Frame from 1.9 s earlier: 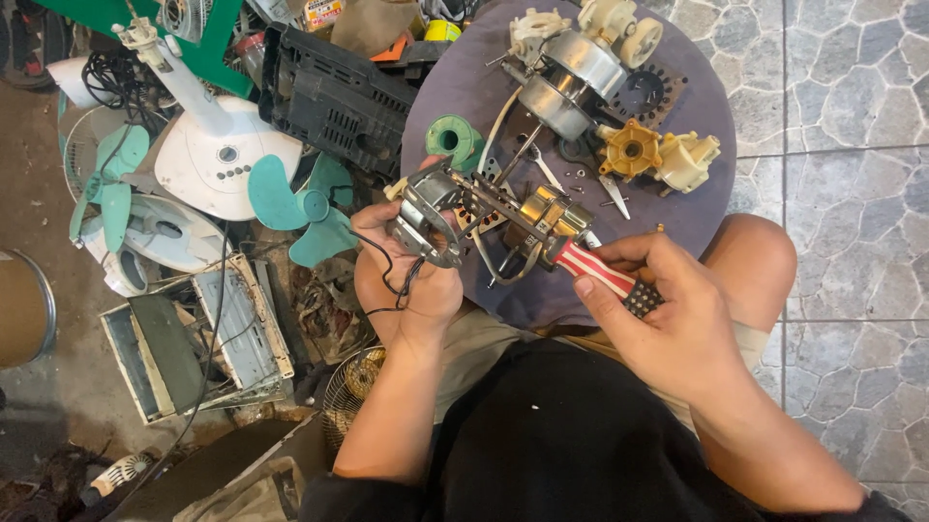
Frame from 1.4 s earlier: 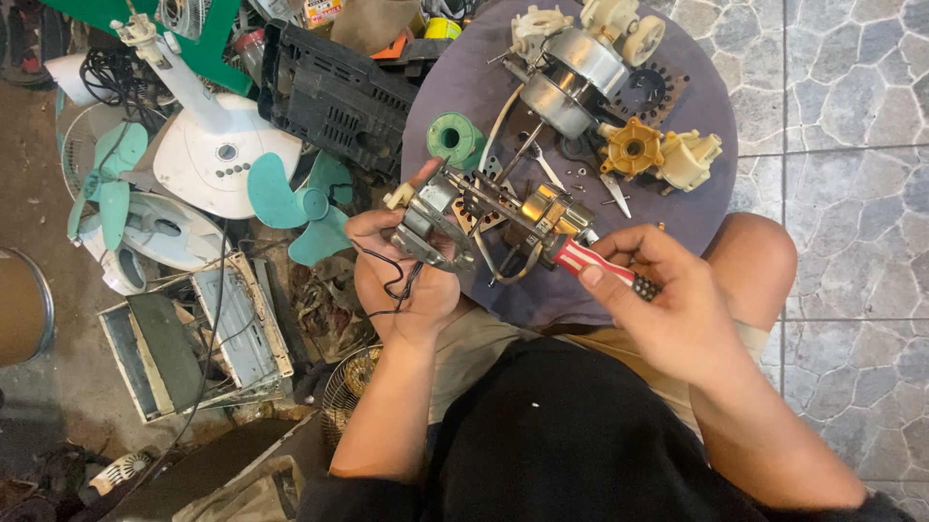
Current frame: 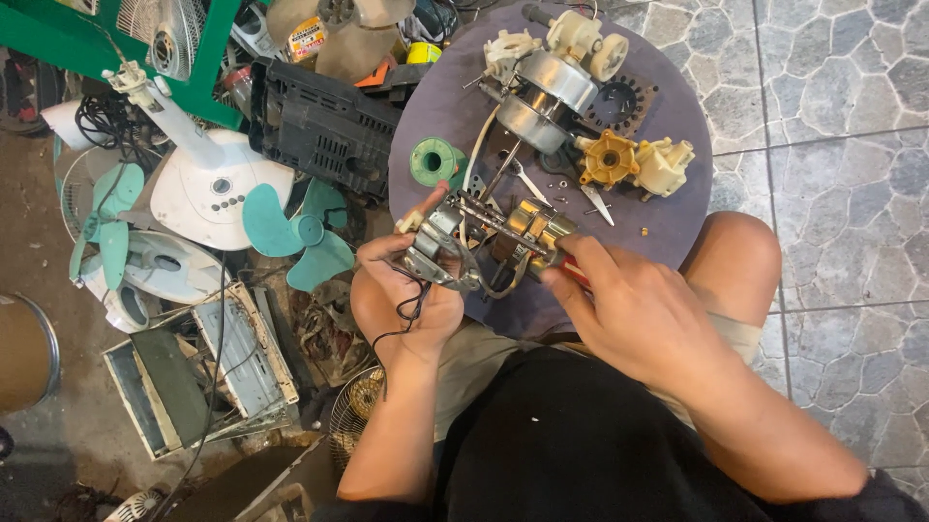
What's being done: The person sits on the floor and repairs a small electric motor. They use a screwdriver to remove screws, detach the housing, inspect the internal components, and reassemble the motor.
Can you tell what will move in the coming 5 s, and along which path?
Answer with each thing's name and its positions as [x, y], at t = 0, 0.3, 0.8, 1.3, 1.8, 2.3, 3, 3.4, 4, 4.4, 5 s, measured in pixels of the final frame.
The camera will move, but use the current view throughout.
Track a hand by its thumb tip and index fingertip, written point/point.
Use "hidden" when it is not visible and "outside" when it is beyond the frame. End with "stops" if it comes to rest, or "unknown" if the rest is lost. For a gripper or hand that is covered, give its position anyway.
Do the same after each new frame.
screwdriver with stars-and-stripes handle: [559, 260] [562, 261] [550, 256] [537, 246] [529, 239] [523, 233] [531, 208] [525, 220] [510, 226] stops
small round motor with black wires: [438, 232] [437, 234] [450, 234] [470, 240] [477, 245] [481, 244] [483, 245] [462, 233] [463, 235] stops
metal motor mounting bracket: [436, 265] [435, 268] [447, 269] [471, 272] [483, 274] [487, 274] [485, 273] [459, 270] [460, 270] [463, 271] [469, 272]
left hand: [445, 256]/[408, 246] [434, 261]/[409, 248] [437, 271]/[419, 249] [478, 277]/[445, 257] [473, 265]/[447, 236] [494, 254]/[462, 246] [512, 270]/[456, 254] [489, 237]/[431, 236] [481, 251]/[426, 248] [477, 256]/[435, 251] [481, 261]/[439, 250]
right hand: [553, 282]/[571, 252] [555, 282]/[576, 237] [541, 283]/[567, 259] [557, 255]/[563, 257] [552, 252]/[551, 271] [537, 241]/[539, 252] [543, 227]/[536, 227] [537, 232]/[526, 207] [525, 236]/[529, 258] [529, 237]/[517, 251] [531, 229]/[516, 236]

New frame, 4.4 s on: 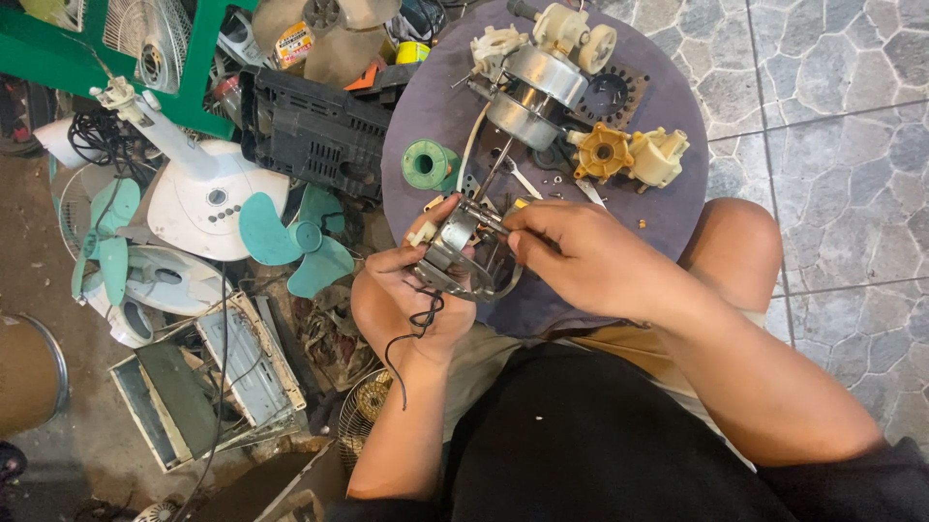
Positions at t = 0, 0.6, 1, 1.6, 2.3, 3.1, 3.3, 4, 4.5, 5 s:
small round motor with black wires: [453, 236] [458, 237] [457, 236] [464, 236] [436, 218] [444, 217] [452, 214] [475, 231] [486, 225] [482, 233]
metal motor mounting bracket: [453, 271] [460, 271] [457, 271] [464, 269] [431, 236] [439, 223] [449, 219] [475, 222] [471, 215] [470, 207]
long metal screw: hidden hidden hidden [494, 213] [513, 186] [504, 152] [497, 149] [475, 155] stops
left hand: [465, 255]/[423, 252] [471, 259]/[428, 251] [473, 252]/[426, 252] [478, 252]/[431, 251] [450, 226]/[414, 225] [440, 230]/[422, 199] [445, 234]/[432, 191] [463, 267]/[441, 186] [474, 258]/[463, 200] [487, 266]/[443, 208]
right hand: [517, 233]/[507, 248] [518, 225]/[505, 233] [510, 232]/[507, 210] [517, 223]/[518, 208] [531, 198]/[524, 190] [528, 166]/[516, 150] [518, 171]/[511, 157] [480, 265]/[480, 193] [488, 261]/[481, 191] [481, 272]/[479, 194]

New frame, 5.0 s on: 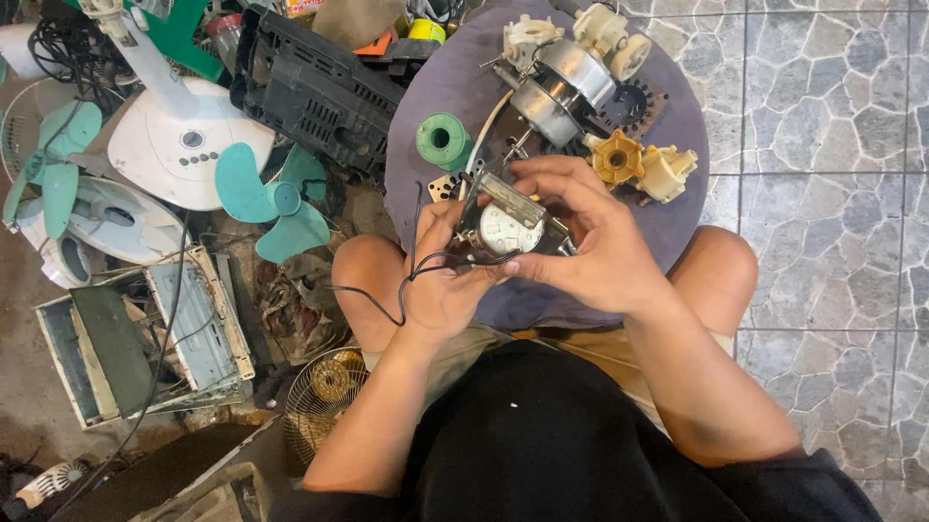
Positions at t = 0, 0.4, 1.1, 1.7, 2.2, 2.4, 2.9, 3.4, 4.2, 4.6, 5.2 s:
small round motor with black wires: [509, 228] [518, 230] [509, 246] [518, 242] [529, 254] [523, 261] [542, 257] [556, 240] [537, 221] [534, 218] [531, 229]
metal motor mounting bracket: [502, 200] [496, 198] [485, 206] [486, 203] [476, 207] [473, 212] [482, 230] [491, 237] stops
left hand: [506, 262]/[469, 197] [487, 249]/[481, 199] [497, 254]/[462, 194] [493, 241]/[463, 197] [460, 246]/[468, 208] [438, 227]/[462, 200] [448, 229]/[483, 226] [446, 251]/[472, 251] [453, 222]/[479, 209] [447, 226]/[470, 200] [453, 228]/[479, 196]
right hand: [507, 267]/[518, 188] [515, 269]/[520, 187] [515, 284]/[511, 201] [492, 276]/[535, 194] [519, 299]/[541, 212] [525, 299]/[537, 224] [560, 291]/[560, 211] [581, 267]/[575, 182] [530, 262]/[547, 185] [531, 260]/[553, 181] [522, 271]/[555, 203]

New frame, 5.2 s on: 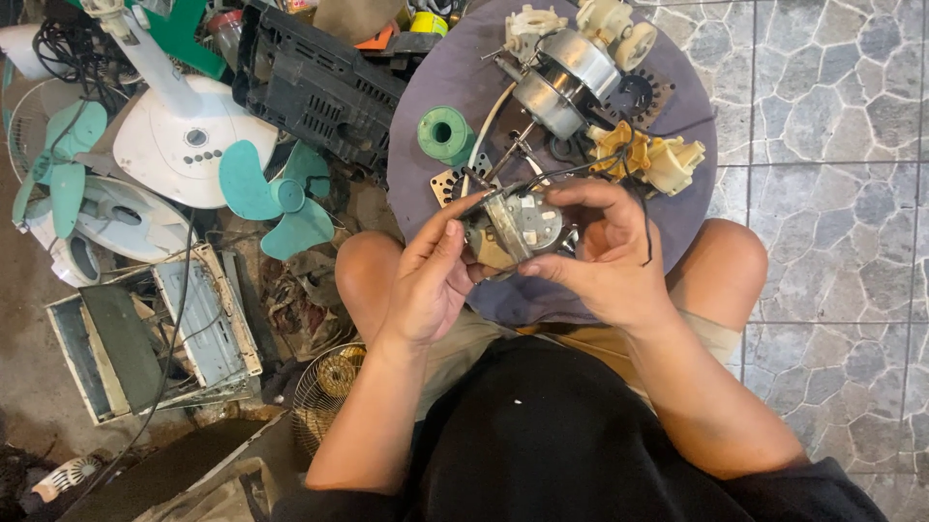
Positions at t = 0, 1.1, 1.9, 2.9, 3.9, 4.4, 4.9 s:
small round motor with black wires: [533, 225] [535, 225] [524, 233] [509, 232] [502, 236] [503, 240] [532, 228]
metal motor mounting bracket: [496, 229] [503, 230] [484, 187] [486, 194] [475, 202] [473, 208] [498, 231]
left hand: [453, 225]/[480, 192] [468, 224]/[491, 188] [458, 202]/[468, 180] [469, 240]/[480, 205] [482, 258]/[433, 178] [492, 270]/[430, 207] [509, 284]/[488, 218]
right hand: [523, 267]/[556, 198] [539, 266]/[561, 199] [520, 273]/[557, 208] [500, 272]/[533, 205] [508, 269]/[531, 212] [516, 262]/[529, 213] [539, 243]/[561, 197]

